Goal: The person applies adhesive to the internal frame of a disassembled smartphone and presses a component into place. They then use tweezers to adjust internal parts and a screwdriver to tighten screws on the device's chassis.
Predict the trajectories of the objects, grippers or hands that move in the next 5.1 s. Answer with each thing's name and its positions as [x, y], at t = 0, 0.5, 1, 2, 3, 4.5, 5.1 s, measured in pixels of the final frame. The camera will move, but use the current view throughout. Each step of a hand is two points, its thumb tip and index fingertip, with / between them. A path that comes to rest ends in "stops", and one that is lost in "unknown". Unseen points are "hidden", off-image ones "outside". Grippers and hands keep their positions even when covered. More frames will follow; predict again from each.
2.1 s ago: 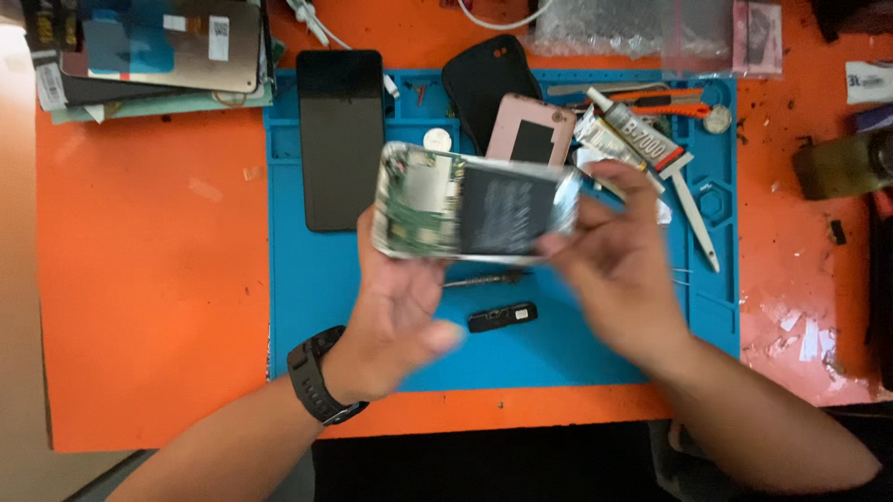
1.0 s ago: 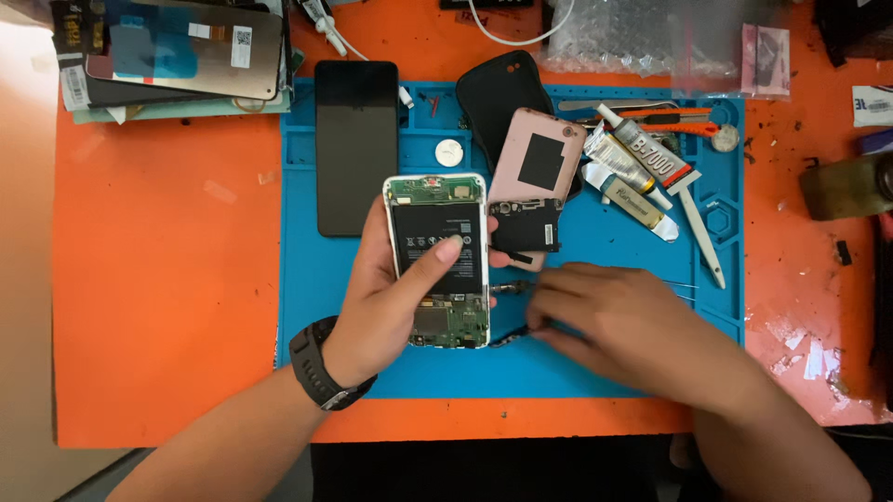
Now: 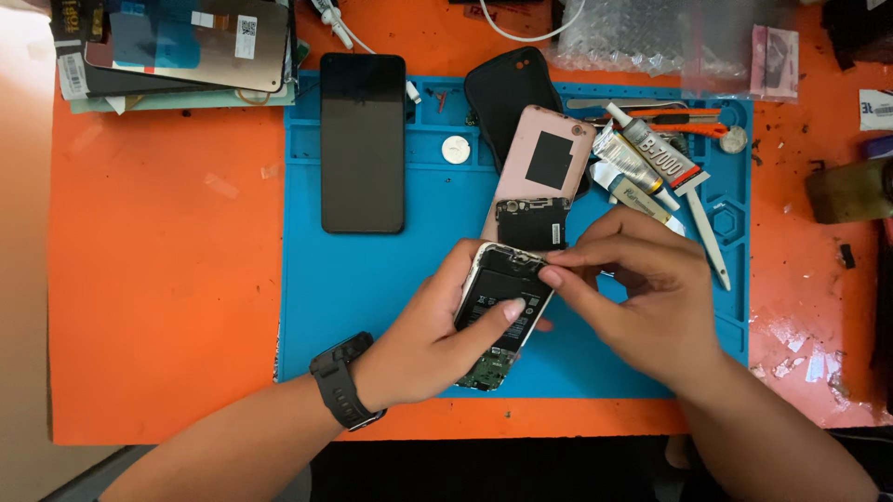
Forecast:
opened smartphone with exposed battery and circuit board: [497, 315] [494, 322] [494, 326] [497, 326] [494, 329] [468, 259] [470, 259]
small black speaker module: [512, 262] [514, 272] [513, 274] [513, 277] [514, 283] [489, 347] [479, 345]
left hand: [518, 304]/[525, 255] [488, 271]/[515, 269] [487, 271]/[516, 271] [490, 275]/[511, 278] [485, 274]/[510, 278] [482, 281]/[489, 215] [477, 269]/[479, 209]
right hand: [545, 273]/[550, 254] [540, 282]/[531, 270] [540, 285]/[536, 283] [534, 297]/[530, 283] [543, 293]/[528, 300] [504, 346]/[484, 369] [491, 350]/[473, 367]

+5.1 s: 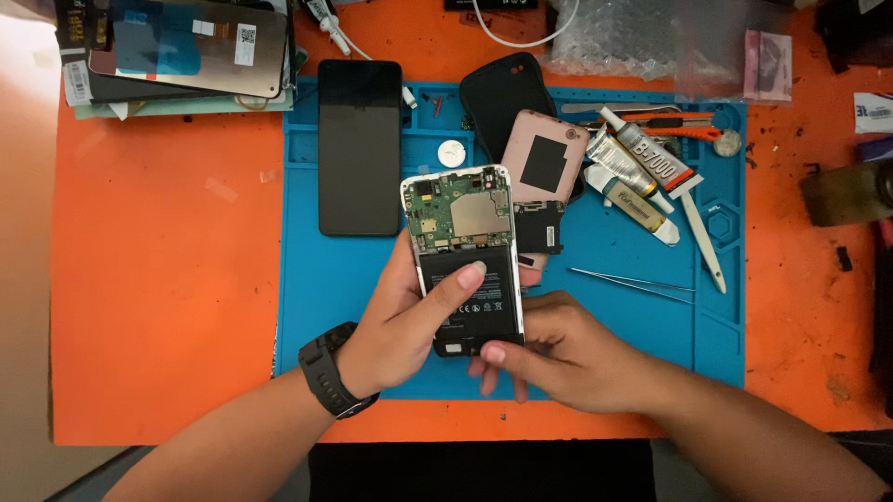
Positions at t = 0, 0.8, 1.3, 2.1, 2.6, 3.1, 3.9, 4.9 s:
opened smartphone with exposed battery and circuit board: [465, 261] [479, 229] [446, 297] [469, 343] [468, 337] [460, 343] stops
small black speaker module: [473, 346] [557, 265] [495, 296] [510, 337] stops
silver screwdriver with blue cap: hidden [469, 304] [469, 304] [534, 281] [585, 235] [560, 266] [568, 280] [566, 286]
left hand: [470, 270]/[473, 212] [387, 245]/[356, 151] [460, 333]/[464, 257] [474, 381]/[481, 303] [498, 377]/[498, 299] [498, 315]/[498, 284] [491, 307]/[501, 296] [476, 298]/[478, 298]
right hand: [486, 351]/[468, 368] [568, 248]/[538, 212] [550, 270]/[516, 260] [548, 279]/[541, 258] [565, 245]/[637, 178] [539, 287]/[626, 238] [537, 298]/[635, 257] [549, 296]/[642, 259]

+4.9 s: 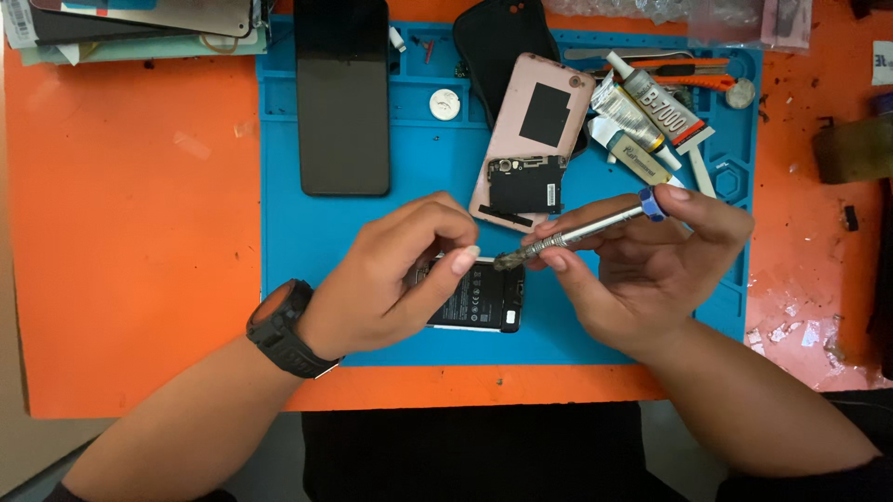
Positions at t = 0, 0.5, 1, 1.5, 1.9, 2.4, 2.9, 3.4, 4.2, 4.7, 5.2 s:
silver screwdriver with blue cap: [579, 233] [625, 251] [633, 253] [624, 281] [611, 281] [603, 283] [597, 264] [560, 264] [550, 276] stops
left hand: [474, 256]/[476, 257] [489, 278]/[498, 258] [486, 274]/[499, 256] [493, 287]/[495, 269] [492, 284]/[494, 266] [488, 281]/[493, 263] [489, 343]/[506, 284] [484, 345]/[507, 285] [487, 345]/[506, 285] [480, 349]/[505, 285] [479, 348]/[505, 285]
right hand: [552, 253]/[661, 206] [597, 255]/[735, 237] [600, 259]/[740, 244] [584, 288]/[686, 257] [646, 307]/[602, 277] [561, 297]/[667, 275] [569, 280]/[670, 257] [546, 281]/[609, 251] [540, 282]/[575, 272] [534, 287]/[582, 270] [533, 286]/[583, 271]

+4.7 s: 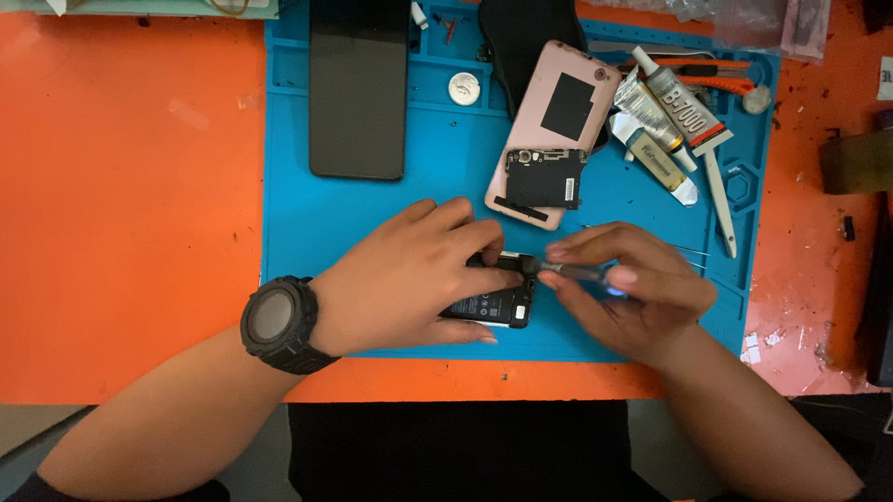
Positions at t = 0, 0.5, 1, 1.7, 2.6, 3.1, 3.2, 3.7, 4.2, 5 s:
silver screwdriver with blue cap: [573, 272] [576, 269] [574, 265] [619, 231] [613, 259] [626, 261] [646, 261] [634, 293] [618, 319] [604, 257]
left hand: [486, 343]/[515, 278] [486, 341]/[515, 278] [486, 333]/[517, 277] [503, 323]/[516, 268] [524, 288]/[532, 270] [522, 285]/[530, 268] [522, 282]/[528, 268] [522, 291]/[523, 273] [521, 289]/[520, 275] [515, 323]/[525, 274]
right hand: [548, 281]/[611, 265] [548, 280]/[612, 267] [543, 287]/[605, 261] [574, 255]/[687, 208] [555, 280]/[684, 244] [570, 280]/[710, 243] [588, 272]/[745, 247] [661, 297]/[603, 280] [572, 336]/[627, 307] [559, 260]/[665, 240]

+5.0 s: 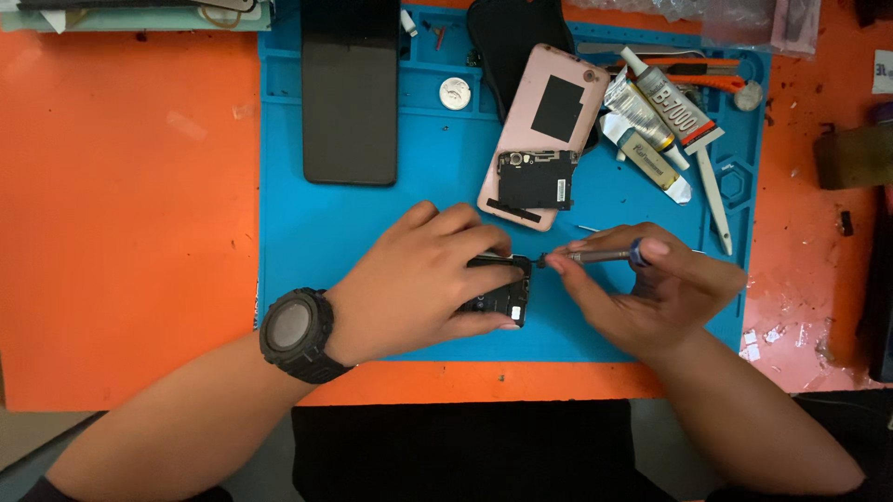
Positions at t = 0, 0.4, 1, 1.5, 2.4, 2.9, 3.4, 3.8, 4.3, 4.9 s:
silver screwdriver with blue cap: [593, 257] [568, 263] [574, 259] [573, 263] [571, 270] [594, 253] [595, 260] [606, 259] [618, 267] [601, 294]
left hand: [509, 324]/[518, 275] [510, 325]/[517, 276] [492, 347]/[519, 273] [490, 353]/[518, 274] [491, 355]/[514, 276] [514, 297]/[505, 263] [513, 290]/[515, 273] [511, 286]/[518, 270] [511, 290]/[514, 275] [513, 286]/[511, 277]
right hand: [551, 261]/[650, 239] [544, 280]/[599, 252] [570, 274]/[613, 251] [558, 275]/[605, 260] [551, 287]/[592, 267] [563, 276]/[665, 231] [565, 280]/[669, 244] [575, 274]/[693, 242] [583, 276]/[710, 253] [546, 306]/[679, 295]

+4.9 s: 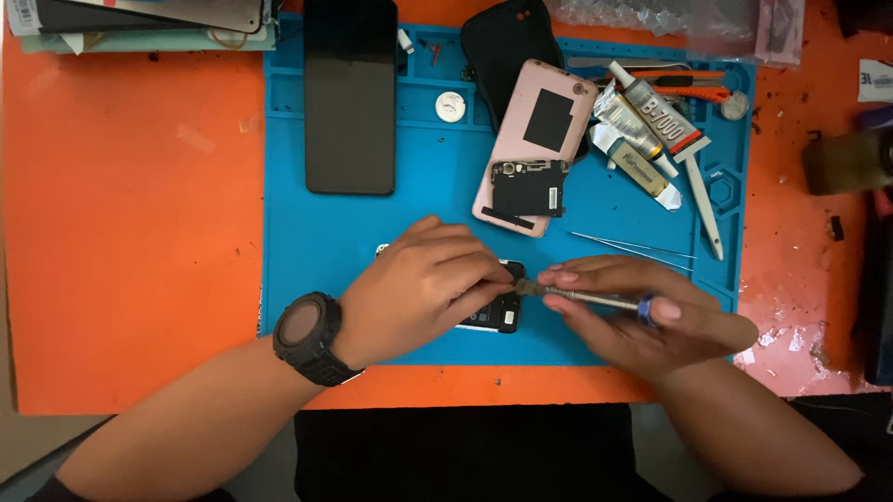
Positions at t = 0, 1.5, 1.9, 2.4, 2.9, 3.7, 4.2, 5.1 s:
silver screwdriver with blue cap: [589, 298] [562, 288] [561, 293] [555, 298] [591, 256] [594, 256] [598, 262] [639, 284]
left hand: [507, 292]/[506, 283] [492, 341]/[501, 264] [492, 340]/[498, 262] [495, 341]/[501, 263] [520, 317]/[511, 280] [525, 295]/[517, 293] [513, 282]/[505, 285] [516, 304]/[520, 294]
right hand: [539, 311]/[658, 298] [565, 306]/[595, 285] [539, 304]/[590, 291] [537, 309]/[573, 294] [554, 285]/[655, 225] [551, 283]/[651, 231] [558, 287]/[668, 234] [597, 289]/[730, 269]

